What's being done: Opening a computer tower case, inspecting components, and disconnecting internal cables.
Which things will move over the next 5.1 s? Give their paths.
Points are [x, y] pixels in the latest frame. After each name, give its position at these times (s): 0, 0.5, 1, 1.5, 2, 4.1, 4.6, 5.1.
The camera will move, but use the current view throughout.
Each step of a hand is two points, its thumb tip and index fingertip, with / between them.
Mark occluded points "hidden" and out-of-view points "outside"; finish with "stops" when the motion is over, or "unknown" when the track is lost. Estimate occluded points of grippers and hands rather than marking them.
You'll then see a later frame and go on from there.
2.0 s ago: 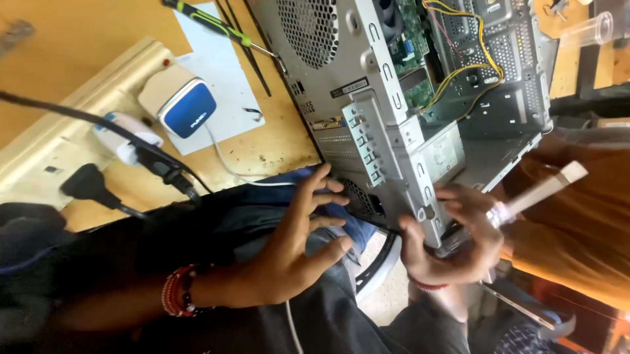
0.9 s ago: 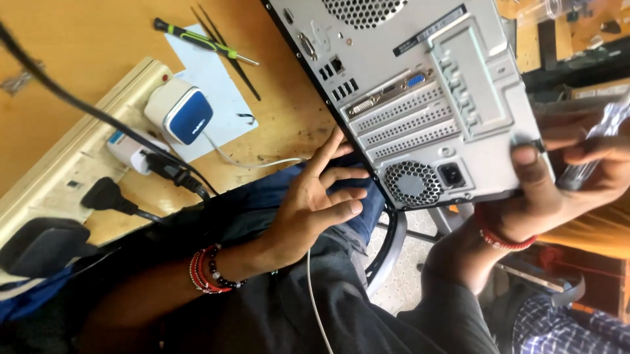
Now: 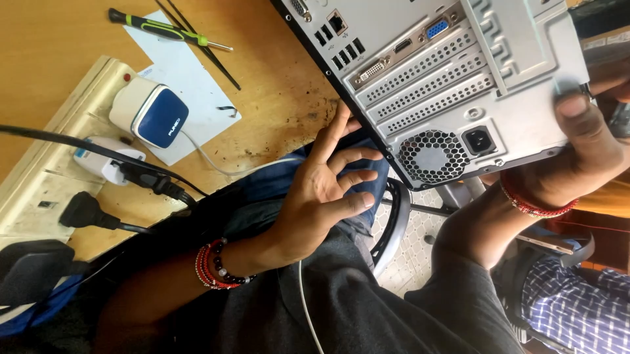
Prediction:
open computer tower case: [443, 69] [440, 72] [419, 76] [416, 91] [437, 120] [385, 103] [377, 99] [344, 130]
clear-handled screwdriver: [620, 120] [612, 121] [600, 109] [575, 165] [551, 200] hidden hidden hidden
left hand: [371, 203]/[344, 101] [367, 203]/[342, 103] [348, 205]/[322, 111] [345, 196]/[321, 122] [351, 179]/[330, 128] [372, 131]/[310, 117] [333, 120]/[305, 108] [303, 138]/[244, 167]
right hand: [568, 103]/[562, 89] [562, 107]/[564, 77] [488, 141]/[549, 135] [469, 168]/[529, 168] [457, 203]/[506, 208] unknown

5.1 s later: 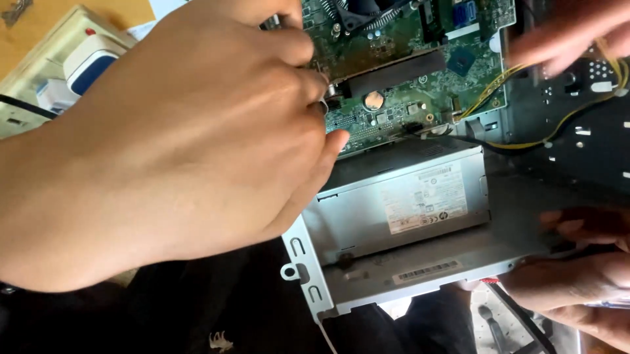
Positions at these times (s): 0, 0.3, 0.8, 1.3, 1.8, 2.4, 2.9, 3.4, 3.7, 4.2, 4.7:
open computer tower case: [423, 138] [431, 187] [415, 210] [402, 197] [379, 180] [322, 158] [334, 111] [315, 109] [290, 104] [316, 116] [407, 83]
hinged metal expansion slot latch: [261, 210] [261, 210] [261, 210] [261, 210] [261, 210] [261, 210] [261, 210] [261, 210] [249, 205] [258, 203] [256, 188]
left hand: [305, 144]/[222, 155] [308, 157]/[237, 155] [298, 160]/[249, 166] [221, 149]/[225, 110] [241, 233]/[252, 221] [248, 162]/[202, 134] [272, 203]/[255, 102] [276, 252]/[209, 97] [289, 246]/[153, 84] [286, 216]/[148, 83] [285, 253]/[197, 124]
right hand: [562, 319]/[516, 299] [431, 188]/[357, 178] [397, 212]/[327, 180] [395, 191]/[339, 178] [403, 164]/[393, 148] [318, 194]/[281, 195] [339, 197]/[284, 193] [337, 169]/[278, 194] [338, 182]/[265, 200] [291, 266]/[241, 215] [572, 303]/[597, 275]

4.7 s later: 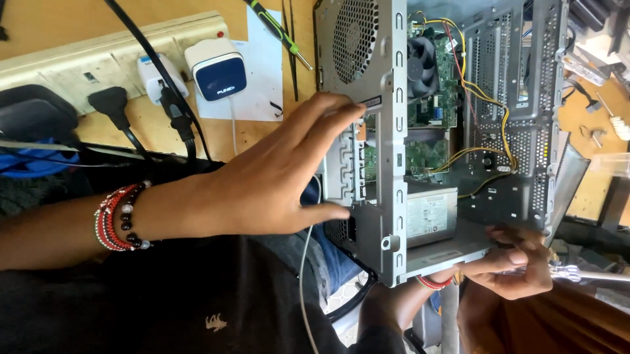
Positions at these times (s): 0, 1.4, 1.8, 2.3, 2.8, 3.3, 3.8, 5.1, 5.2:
open computer tower case: [443, 128] [449, 135] [431, 132] [426, 123] [422, 117] [425, 122] [433, 121] [467, 180] [465, 180]
clear-handled screwdriver: [568, 272] [575, 260] [562, 328] [432, 135] [406, 123] [397, 124] [373, 129] [551, 170] [549, 175]
hinged metal expansion slot latch: [346, 165] [356, 165] [351, 172] [356, 167] [358, 164] [358, 164] [360, 171] [367, 190] [366, 189]
left hand: [341, 221]/[357, 109] [343, 219]/[355, 109] [348, 222]/[353, 121] [353, 217]/[345, 115] [354, 216]/[345, 113] [354, 214]/[347, 112] [356, 214]/[352, 115] [372, 237]/[385, 165] [372, 237]/[383, 165]
right hand: [480, 261]/[488, 246] [533, 262]/[538, 249] [419, 168]/[421, 141] [390, 138]/[424, 98] [381, 129]/[423, 81] [374, 130]/[403, 83] [363, 138]/[369, 93] [530, 153]/[546, 134] [528, 159]/[548, 135]

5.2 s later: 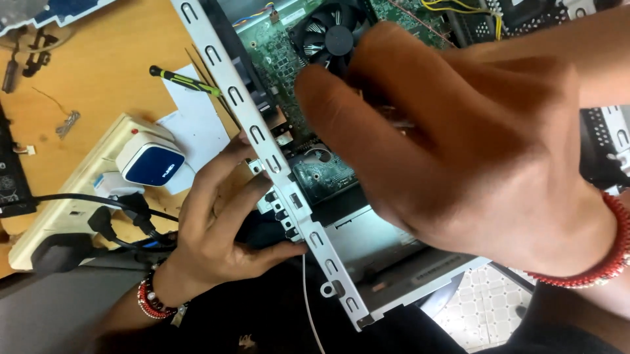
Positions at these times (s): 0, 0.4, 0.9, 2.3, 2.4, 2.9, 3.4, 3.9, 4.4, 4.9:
open computer tower case: [394, 128] [390, 129] [385, 124] [383, 117] [386, 113] [383, 114] [389, 105] [386, 114] [383, 118] [376, 116]
clear-handled screwdriver: [392, 116] [356, 122] [407, 144] [512, 220] [498, 219] [476, 237] [533, 137] [484, 84] [518, 88] [532, 74]
graphics card: [310, 144] [310, 144] [310, 144] [310, 144] [310, 144] [310, 144] [310, 144] [345, 121] [351, 121] [353, 111]
hinged metal expansion slot latch: [279, 202] [282, 202] [277, 203] [268, 192] [272, 193] [266, 195] [271, 188] [281, 192] stops
left hand: [307, 247]/[268, 176] [311, 238]/[274, 184] [309, 240]/[272, 180] [298, 236]/[203, 169] [297, 237]/[201, 166] [294, 239]/[198, 156] [294, 236]/[208, 148] [305, 233]/[252, 150] [305, 228]/[254, 146] [309, 226]/[255, 141]
right hand: [360, 107]/[332, 76] [347, 125]/[329, 109] [376, 138]/[357, 120] [553, 214]/[551, 169] [534, 214]/[539, 171] [502, 232]/[512, 192] [358, 144]/[354, 106] [377, 121]/[372, 103] [397, 110]/[373, 90] [402, 97]/[380, 82]

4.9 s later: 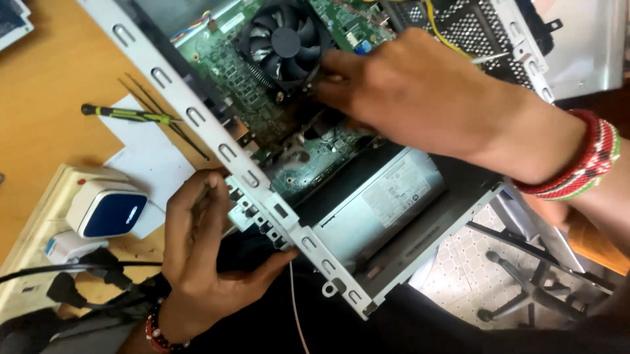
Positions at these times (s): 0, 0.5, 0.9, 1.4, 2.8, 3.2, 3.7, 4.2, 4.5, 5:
open computer tower case: [340, 118] [327, 119] [332, 111] [326, 114] [323, 109] [321, 105] [333, 116] [329, 112] [338, 114] [361, 120]
clear-handled screwdriver: [484, 59] [478, 66] [476, 82] [477, 81] hidden hidden hidden [459, 89] [448, 95] [488, 104]
graphics card: [315, 123] [310, 116] [309, 116] [305, 118] [305, 119] [302, 121] [318, 113] [335, 122] [347, 122] [366, 127]
left hand: [293, 247]/[218, 174] [295, 296]/[237, 202] [317, 284]/[330, 241] [317, 259]/[329, 234] [306, 260]/[331, 244] [313, 260]/[328, 244] [286, 271]/[319, 221] [295, 269]/[322, 215] [298, 267]/[321, 216] [287, 270]/[334, 218]
right hand: [362, 97]/[337, 85] [370, 101]/[355, 92] [376, 113]/[356, 99] [388, 115]/[365, 101] [382, 119]/[342, 94] [383, 117]/[341, 96] [374, 103]/[349, 93] [368, 104]/[365, 106] [362, 109]/[362, 112] [386, 111]/[385, 117]

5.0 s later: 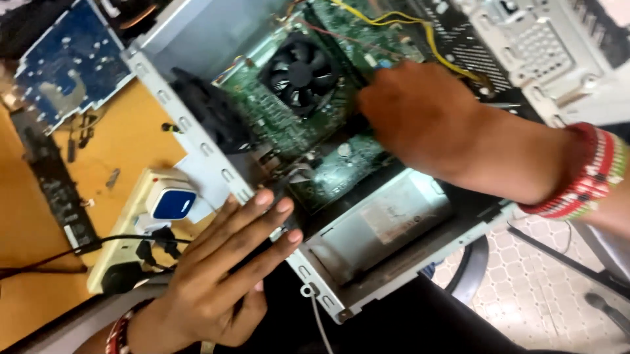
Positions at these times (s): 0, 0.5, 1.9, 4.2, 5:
open computer tower case: [345, 133] [330, 142] [289, 164] [274, 144] [233, 138]
clear-handled screwdriver: [497, 105] [504, 102] [364, 59] hidden [263, 187]
graphics card: [330, 146] [336, 140] [265, 65] hidden hidden
left hand: [249, 272]/[290, 231] [245, 233]/[247, 199] [259, 250]/[140, 198] [254, 241]/[203, 190] [248, 212]/[171, 185]
right hand: [378, 119]/[381, 124] [395, 114]/[399, 113] [326, 106]/[293, 68] unknown

